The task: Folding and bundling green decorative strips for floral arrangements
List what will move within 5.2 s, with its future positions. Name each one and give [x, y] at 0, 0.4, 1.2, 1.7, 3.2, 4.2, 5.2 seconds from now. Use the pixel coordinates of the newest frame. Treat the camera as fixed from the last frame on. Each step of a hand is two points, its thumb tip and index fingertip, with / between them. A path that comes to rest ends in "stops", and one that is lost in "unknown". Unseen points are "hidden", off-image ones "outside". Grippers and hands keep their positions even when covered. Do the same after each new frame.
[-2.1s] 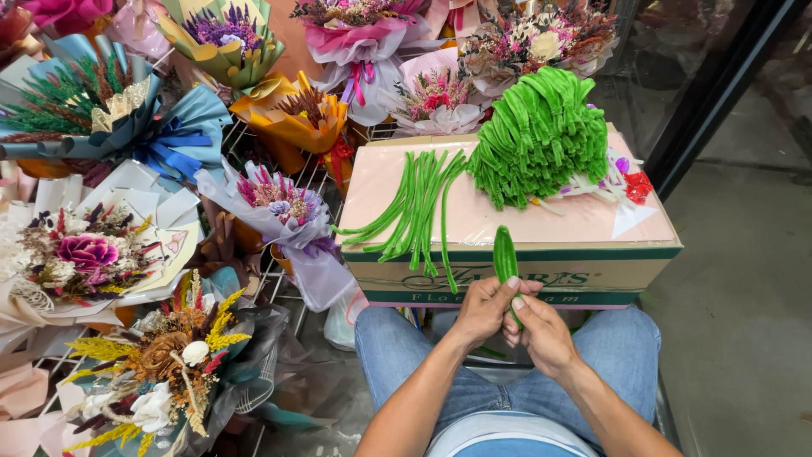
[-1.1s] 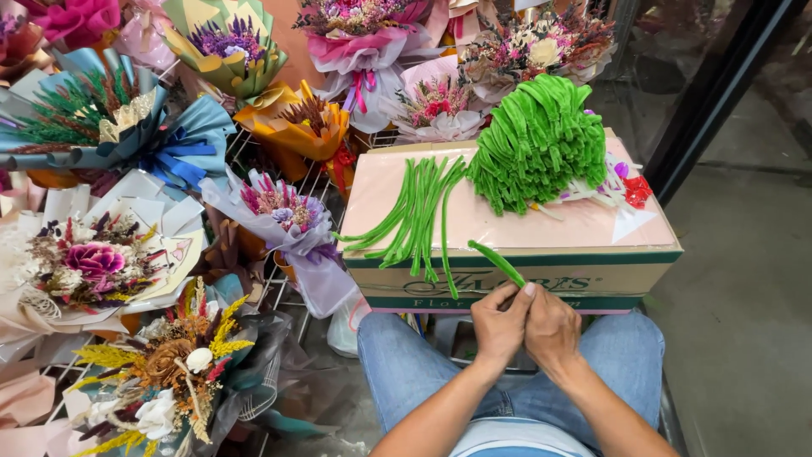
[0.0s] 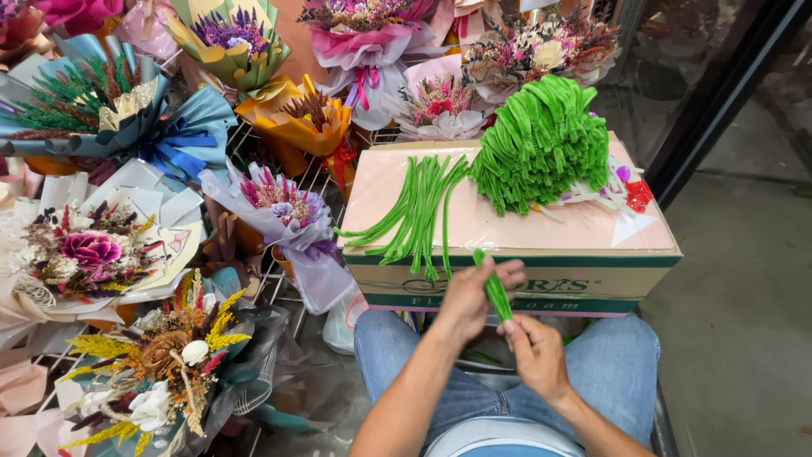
green pipe cleaner bundle: [497, 294] [509, 280] [506, 275] [506, 289] [502, 285] [507, 310] [505, 306]
left hand: [491, 257]/[508, 265] [474, 237]/[514, 258] [523, 300]/[528, 294] [498, 270]/[498, 248] [513, 301]/[522, 312] [508, 276]/[506, 269] [501, 265]/[507, 274]
right hand: [508, 324]/[499, 338] [520, 318]/[509, 329] [520, 312]/[511, 329] [522, 318]/[517, 336] [512, 312]/[497, 322] [503, 293]/[493, 303] [500, 296]/[492, 310]

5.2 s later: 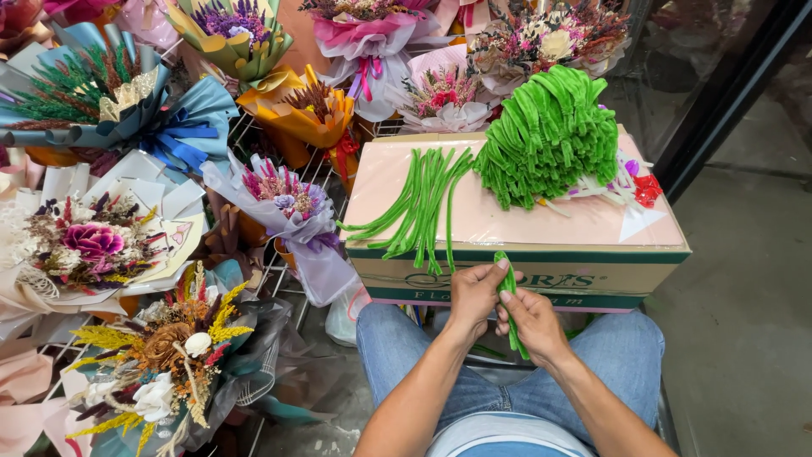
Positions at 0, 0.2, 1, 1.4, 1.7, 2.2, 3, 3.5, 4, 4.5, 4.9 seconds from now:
green pipe cleaner bundle: [510, 302] [504, 287] [504, 265] [503, 291] [528, 301] hidden hidden [542, 297] [537, 312] [524, 291] [526, 311]
left hand: [506, 261]/[513, 270] [500, 256]/[509, 266] [523, 278]/[538, 296] [496, 238]/[521, 261] [528, 292]/[540, 270] [532, 323]/[541, 312] [536, 321]/[544, 314] [522, 300]/[524, 299] [512, 310]/[527, 310] [505, 297]/[510, 299] [521, 312]/[526, 311]
right hand: [505, 292]/[497, 306] [506, 299]/[495, 312] [510, 302]/[512, 325] [513, 321]/[505, 342] [530, 308]/[526, 329] [536, 317]/[547, 344] [536, 319]/[551, 346] [567, 311]/[561, 301] [543, 319]/[540, 317] [531, 304]/[525, 307] [532, 310]/[529, 302]

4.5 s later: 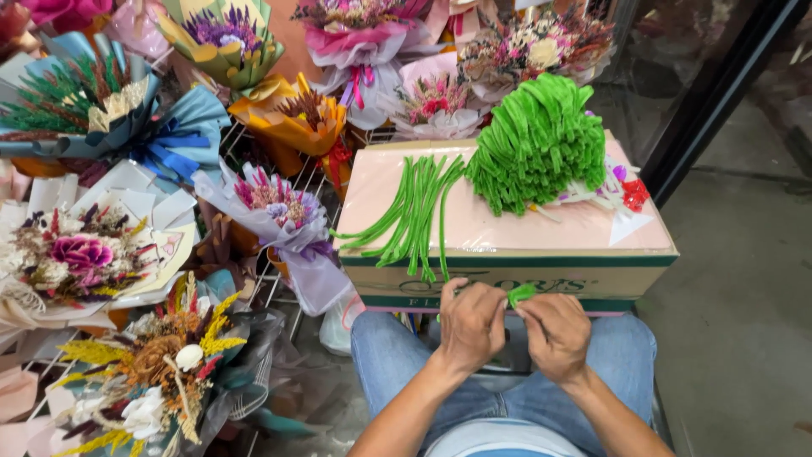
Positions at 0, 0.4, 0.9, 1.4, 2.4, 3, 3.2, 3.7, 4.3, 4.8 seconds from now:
green pipe cleaner bundle: [518, 296] [520, 315] [489, 325] [495, 333] [513, 282] [534, 289] [550, 312] [550, 324] [527, 289] [520, 292]
left hand: [499, 302]/[504, 303] [515, 317]/[520, 315] [508, 317]/[512, 320] [517, 331]/[518, 341] [525, 310]/[526, 324] [521, 317]/[519, 340] [536, 343]/[545, 337] [536, 361]/[546, 354] [525, 334]/[528, 323] [500, 282]/[507, 291]
right hand: [525, 308]/[519, 311] [526, 315]/[523, 306] [518, 320]/[513, 315] [522, 336]/[521, 327] [522, 332]/[515, 326] [559, 306]/[527, 294] [569, 272]/[540, 277] [557, 278]/[541, 288] [569, 285]/[548, 273] [527, 312]/[514, 321]

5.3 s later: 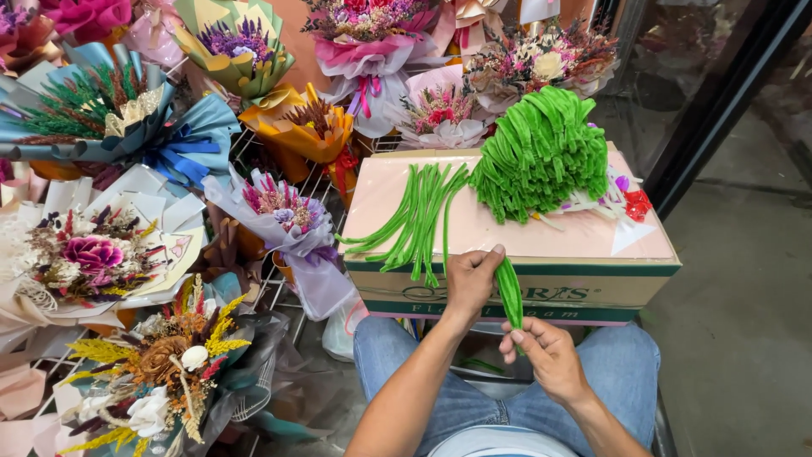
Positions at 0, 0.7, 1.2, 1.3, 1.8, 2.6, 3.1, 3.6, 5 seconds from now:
green pipe cleaner bundle: [510, 294] [513, 246] [573, 89] [561, 103] [551, 99] hidden hidden hidden hidden
green pipe cleaner bundle: hidden hidden hidden hidden hidden hidden hidden [422, 202] [476, 219]
left hand: [502, 247]/[487, 283] [527, 262]/[510, 290] [512, 329]/[515, 344] [506, 338]/[507, 349] [490, 362]/[491, 371] [488, 363]/[489, 369] [483, 372]/[488, 364] [427, 225]/[427, 222] [485, 240]/[480, 235]
right hand: [513, 332]/[503, 335] [521, 302]/[510, 322] [585, 130]/[567, 139] [569, 129]/[564, 158] [538, 144]/[554, 132] [573, 83]/[577, 79] [559, 106]/[570, 68] [529, 276]/[526, 259] [486, 315]/[482, 328]

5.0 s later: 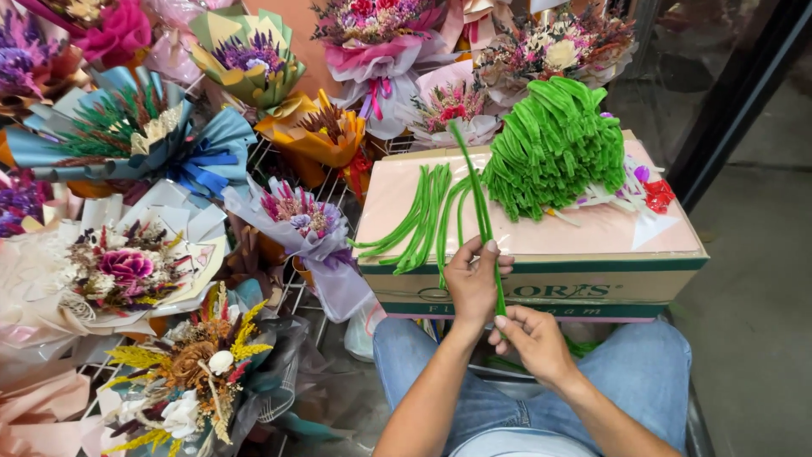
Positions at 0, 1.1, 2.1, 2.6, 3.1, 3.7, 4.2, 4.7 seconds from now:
green pipe cleaner bundle: [483, 222] [542, 292] [531, 309] [511, 288] [524, 312] [534, 317] stops
left hand: [492, 243]/[488, 237] [514, 333]/[518, 334] [520, 313]/[528, 321] [497, 294]/[499, 291] [520, 312]/[520, 312] [538, 291]/[539, 293] [534, 294]/[535, 295] [526, 298]/[527, 301]
right hand: [497, 319]/[494, 333] [542, 280]/[529, 284] [534, 303]/[524, 304] [530, 339]/[522, 321] [532, 312]/[530, 326] [538, 271]/[527, 272] [529, 272]/[516, 270] [530, 296]/[514, 287]

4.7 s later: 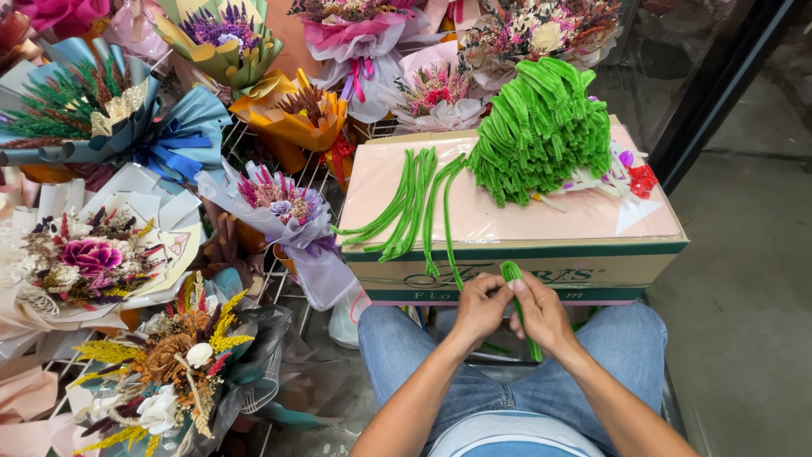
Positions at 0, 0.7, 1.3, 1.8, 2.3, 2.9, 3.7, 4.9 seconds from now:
green pipe cleaner bundle: [520, 307] [520, 301] [515, 297] [523, 293] [530, 289] [520, 308] [516, 308] [503, 285]
left hand: [514, 284]/[515, 287] [507, 287]/[509, 292] [511, 290]/[513, 296] [529, 331]/[511, 332] [525, 262]/[519, 266] [519, 286]/[512, 278] [500, 276]/[503, 277] [489, 265]/[489, 267]
right hand: [519, 282]/[503, 273] [530, 298]/[516, 304] [517, 307]/[512, 277] [524, 336]/[545, 356] [521, 274]/[522, 266] [518, 297]/[524, 289] [505, 303]/[507, 297] [535, 301]/[521, 293]

